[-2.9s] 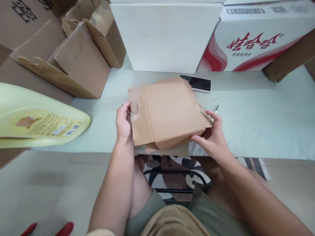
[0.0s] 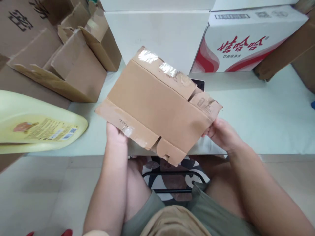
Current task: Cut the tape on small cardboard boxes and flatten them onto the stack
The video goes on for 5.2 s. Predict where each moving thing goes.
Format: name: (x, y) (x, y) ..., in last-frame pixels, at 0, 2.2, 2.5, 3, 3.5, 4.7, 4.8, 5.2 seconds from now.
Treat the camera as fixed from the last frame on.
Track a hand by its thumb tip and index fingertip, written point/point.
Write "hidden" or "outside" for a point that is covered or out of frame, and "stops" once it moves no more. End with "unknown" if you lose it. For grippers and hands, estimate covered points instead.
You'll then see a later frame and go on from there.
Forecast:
small brown cardboard box: (157, 105) (296, 32) hidden hidden hidden hidden hidden hidden
small brown cardboard box: (62, 68) (62, 68) (62, 68) (62, 75) (80, 72) (163, 112) (161, 112) (163, 110)
right hand: (211, 119)/(203, 124) (229, 80)/(221, 80) (102, 91)/(92, 93) (66, 93)/(63, 94) (76, 86)/(73, 74) (191, 123)/(206, 98) (193, 125)/(213, 100) (193, 125)/(192, 120)

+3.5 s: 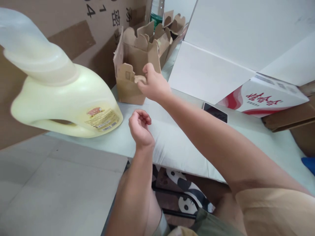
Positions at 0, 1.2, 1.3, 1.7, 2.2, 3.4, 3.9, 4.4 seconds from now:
small brown cardboard box: (135, 71) (209, 131) (206, 131) (206, 129) (208, 136) (196, 111) (210, 127) (203, 129)
left hand: (134, 111)/(144, 118) (190, 120)/(194, 120) (191, 120)/(193, 121) (192, 122)/(195, 121) (200, 123)/(193, 107) (181, 114)/(177, 122) (201, 134)/(187, 140) (204, 139)/(203, 128)
right hand: (140, 83)/(139, 73) (238, 149)/(256, 133) (238, 151)/(260, 136) (237, 151)/(234, 146) (248, 153)/(241, 138) (234, 156)/(225, 135) (250, 152)/(237, 143) (231, 158)/(225, 150)

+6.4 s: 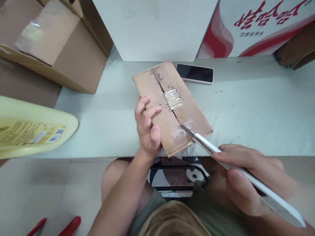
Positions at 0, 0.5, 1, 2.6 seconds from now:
small brown cardboard box: (171, 108) (173, 108) (174, 108) (179, 107)
white utility knife: hidden (243, 177) (241, 175) (252, 148)
left hand: (156, 129)/(160, 110) (157, 129)/(161, 110) (157, 129)/(161, 110) (189, 159)/(170, 119)

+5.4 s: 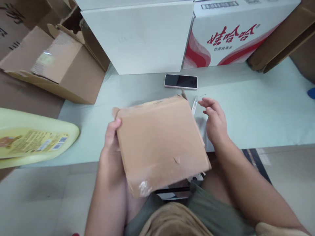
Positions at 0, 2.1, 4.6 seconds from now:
small brown cardboard box: (161, 144) (142, 122) outside
left hand: (118, 118)/(126, 115) (93, 123)/(103, 117) (118, 102)/(133, 107)
right hand: (204, 108)/(200, 101) (195, 116)/(192, 111) (279, 66)/(276, 62)

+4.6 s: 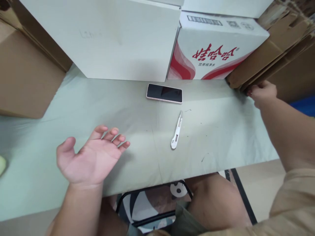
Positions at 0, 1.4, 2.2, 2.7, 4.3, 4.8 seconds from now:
small brown cardboard box: (25, 75) outside hidden hidden (136, 158) (72, 224)
left hand: (69, 137)/(101, 133) outside outside/(48, 149) (69, 152)/(54, 132) (116, 151)/(114, 154) (81, 159)/(78, 138)
right hand: (252, 88)/(249, 84) outside (166, 176)/(161, 177) (171, 178)/(161, 163) (168, 177)/(159, 151) (155, 189)/(141, 165)

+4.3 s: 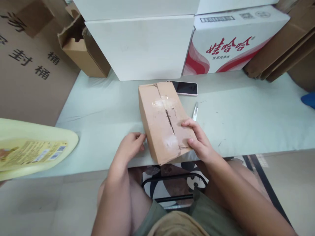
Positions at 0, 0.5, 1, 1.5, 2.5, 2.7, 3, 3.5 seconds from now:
small brown cardboard box: (165, 122) (147, 135) (148, 135) (148, 135) (155, 134) (151, 135) stops
white utility knife: (195, 112) (195, 112) (195, 112) (195, 112) (189, 109) (165, 132) (155, 134) (156, 152)
left hand: (143, 131)/(142, 135) (128, 127)/(123, 117) (127, 129)/(123, 117) (126, 129)/(123, 117) (133, 126)/(128, 116) (135, 126)/(130, 116) (134, 128)/(131, 117) (137, 128)/(133, 118)
right hand: (187, 141)/(179, 126) (178, 147)/(167, 132) (179, 146)/(168, 133) (182, 146)/(169, 131) (197, 126)/(189, 118) (181, 143)/(162, 142) (172, 157)/(149, 146) (157, 157)/(147, 155)

